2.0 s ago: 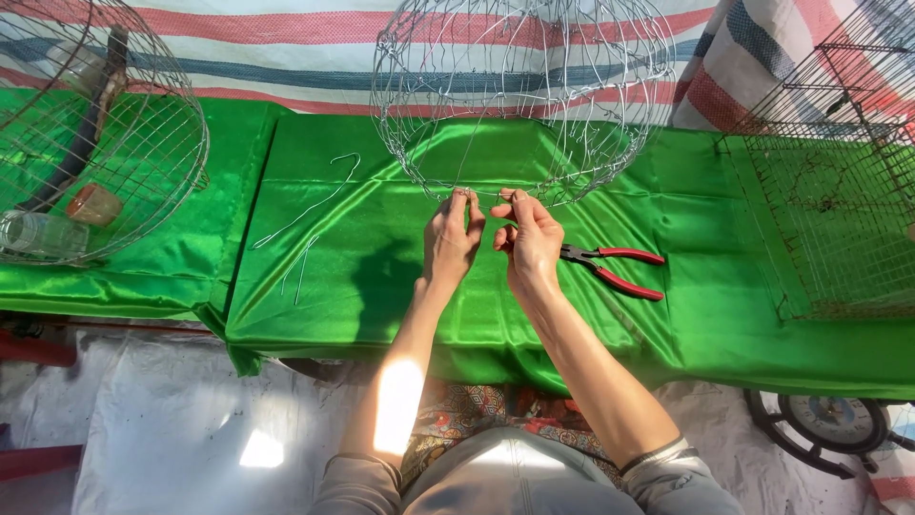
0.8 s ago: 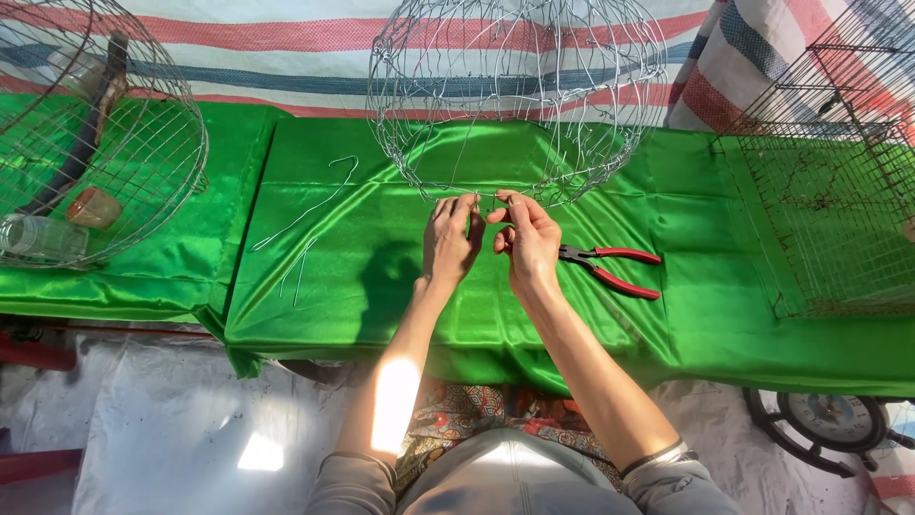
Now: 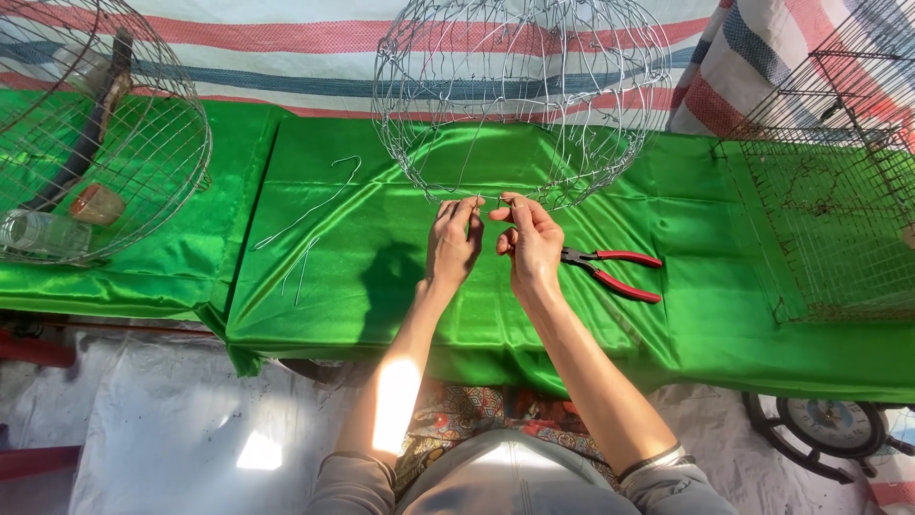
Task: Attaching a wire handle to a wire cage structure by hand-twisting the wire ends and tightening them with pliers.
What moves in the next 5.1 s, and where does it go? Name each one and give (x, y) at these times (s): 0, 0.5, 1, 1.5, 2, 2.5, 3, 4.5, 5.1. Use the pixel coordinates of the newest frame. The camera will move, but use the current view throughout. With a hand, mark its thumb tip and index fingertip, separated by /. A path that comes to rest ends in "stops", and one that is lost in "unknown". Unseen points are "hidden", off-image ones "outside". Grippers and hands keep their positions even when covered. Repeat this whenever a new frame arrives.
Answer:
left hand: (471, 215)/(484, 205) (481, 207)/(494, 199) (484, 202)/(494, 195) (486, 197)/(497, 189) (486, 200)/(499, 190) (485, 202)/(497, 194) (485, 198)/(498, 189) (475, 201)/(488, 193) (483, 198)/(494, 186)
right hand: (517, 199)/(506, 195) (529, 197)/(521, 182) (511, 218)/(511, 201) (545, 215)/(548, 202) (548, 196)/(558, 180) (540, 185)/(553, 185) (536, 209)/(550, 179) (523, 203)/(535, 182) (520, 207)/(535, 174)

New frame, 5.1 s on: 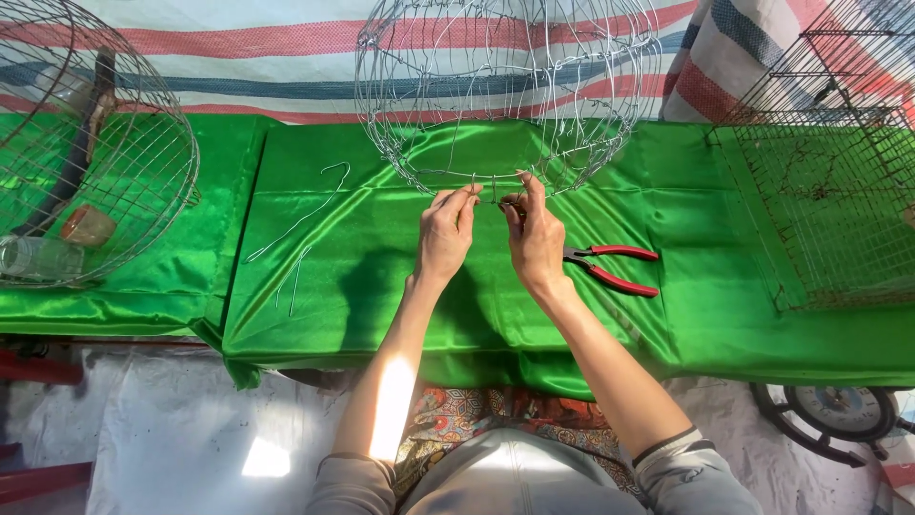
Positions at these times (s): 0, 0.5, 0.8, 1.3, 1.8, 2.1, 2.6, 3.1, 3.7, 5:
round silver wire cage: (508, 83) (504, 82) (508, 83) (509, 84) (508, 84) (507, 83) (509, 85) (508, 87) (513, 85) (524, 67)
left hand: (470, 201)/(481, 189) (468, 200)/(479, 186) (470, 198)/(481, 187) (475, 206)/(480, 193) (479, 203)/(479, 196) (476, 203)/(477, 202) (480, 200)/(476, 207) (478, 205)/(454, 210) (485, 201)/(472, 197) (498, 171)/(484, 187)
right hand: (508, 208)/(521, 174) (503, 205)/(515, 168) (506, 204)/(524, 163) (507, 210)/(527, 167) (509, 210)/(528, 165) (508, 210)/(526, 165) (510, 211)/(525, 169) (511, 214)/(523, 173) (515, 212)/(529, 171) (612, 281)/(615, 248)

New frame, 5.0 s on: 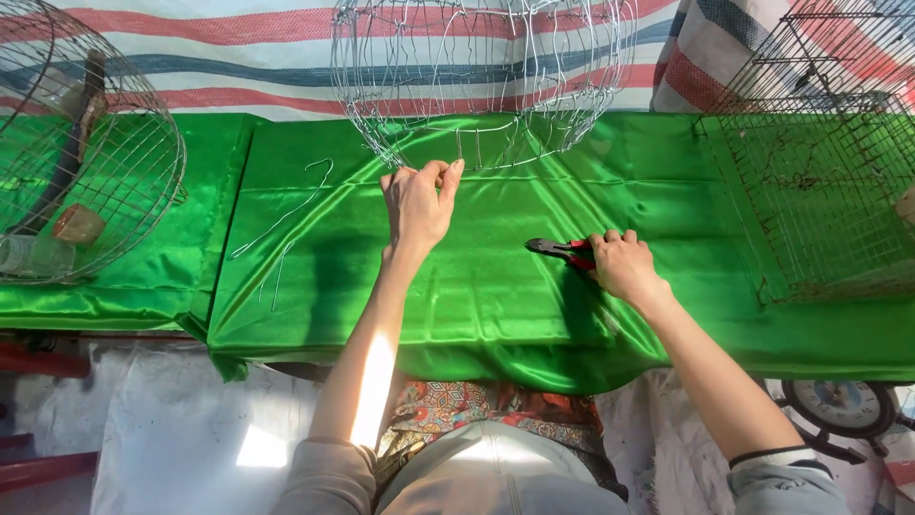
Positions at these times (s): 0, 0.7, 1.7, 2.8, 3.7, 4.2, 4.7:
red-handled pliers: (579, 255) (538, 244) (522, 177) (550, 188) (547, 197) (536, 206) (540, 210)
left hand: (460, 165)/(451, 182) (462, 162)/(452, 186) (471, 127)/(454, 166) (497, 136)/(478, 166) stops
right hand: (593, 275)/(596, 241) (534, 258)/(548, 247) (510, 186)/(552, 173) (565, 189)/(584, 176) (548, 192)/(570, 172) (536, 201)/(557, 186) (544, 204)/(560, 194)

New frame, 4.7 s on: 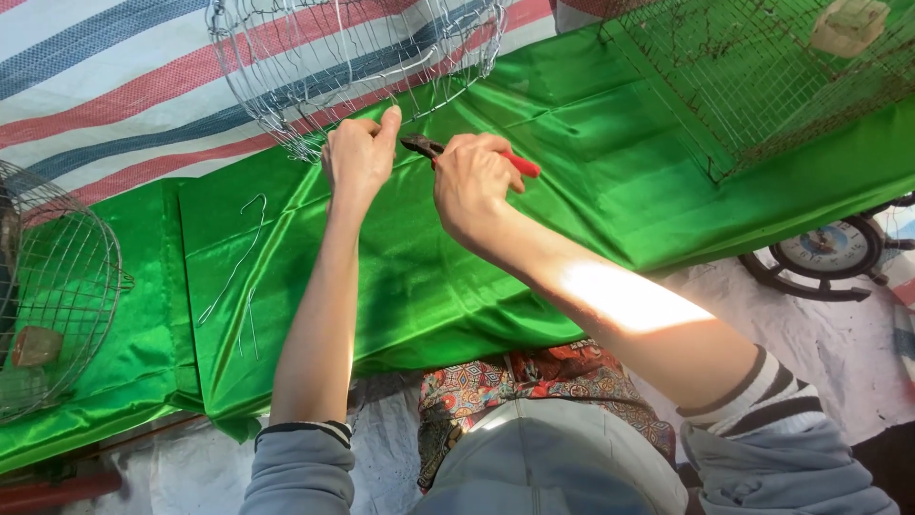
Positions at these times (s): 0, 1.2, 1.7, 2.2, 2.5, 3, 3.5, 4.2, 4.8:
red-handled pliers: (465, 163) (448, 137) (449, 140) (450, 144) (451, 144) (453, 143) (452, 141) (450, 143) (438, 190)
left hand: (399, 110)/(394, 146) (392, 113)/(388, 150) (393, 119)/(388, 157) stops
right hand: (469, 157)/(483, 141) (450, 132)/(469, 111) (454, 138)/(468, 116) (459, 141)/(467, 119) (462, 143)/(467, 121) (461, 152)/(466, 125) (466, 154)/(464, 122) (455, 143)/(466, 112) (439, 219)/(454, 170)

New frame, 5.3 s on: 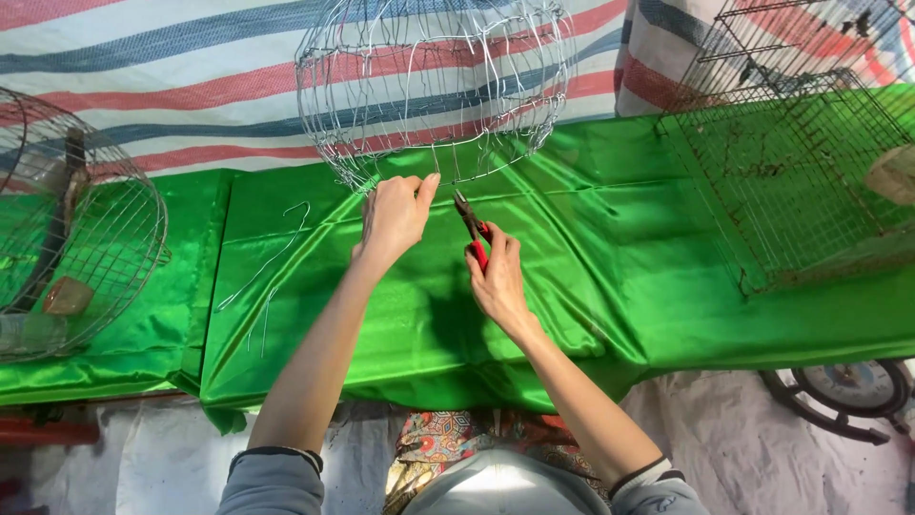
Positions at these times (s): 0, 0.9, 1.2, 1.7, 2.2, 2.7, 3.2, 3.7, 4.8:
round silver wire cage: (435, 80) (438, 114) (437, 113) (433, 114) (437, 102) (436, 89) (432, 86) stops
red-handled pliers: (478, 237) (516, 295) (516, 295) (516, 295) (516, 295) (516, 295) (516, 295) (521, 292) (492, 223)
left hand: (431, 176)/(426, 198) (443, 228)/(439, 232) (445, 231)/(439, 232) (432, 242)/(423, 227) (426, 213)/(435, 209) (431, 200)/(443, 201) (426, 193)/(437, 193) (428, 190)/(438, 189) (421, 188)/(432, 186)
right hand: (465, 253)/(487, 223) (462, 253)/(464, 223) (450, 230)/(450, 227) (452, 219)/(460, 243) (462, 207)/(467, 228) (468, 205)/(456, 198) (496, 227)/(489, 199) (529, 312)/(523, 279) (492, 246)/(490, 191)

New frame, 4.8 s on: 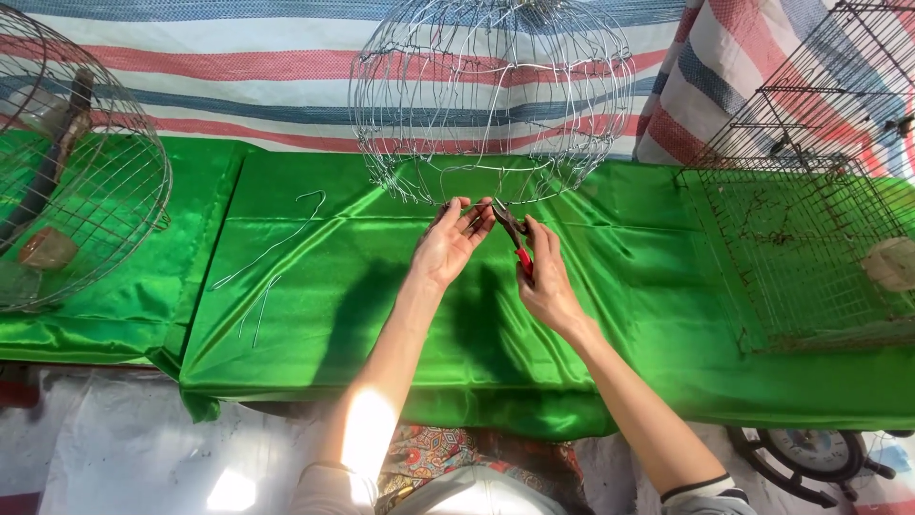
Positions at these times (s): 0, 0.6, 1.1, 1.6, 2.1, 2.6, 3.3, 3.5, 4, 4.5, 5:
red-handled pliers: (523, 248) (520, 248) (519, 246) (515, 247) (534, 251) (521, 248) (530, 249) (544, 253) (523, 238) (528, 253) (544, 247)
right hand: (520, 270)/(527, 216) (516, 272)/(523, 220) (511, 263)/(522, 221) (501, 267)/(525, 223) (519, 275)/(543, 229) (513, 263)/(526, 237) (518, 267)/(535, 231) (532, 271)/(546, 237) (506, 247)/(511, 235) (516, 269)/(520, 242) (532, 266)/(549, 230)

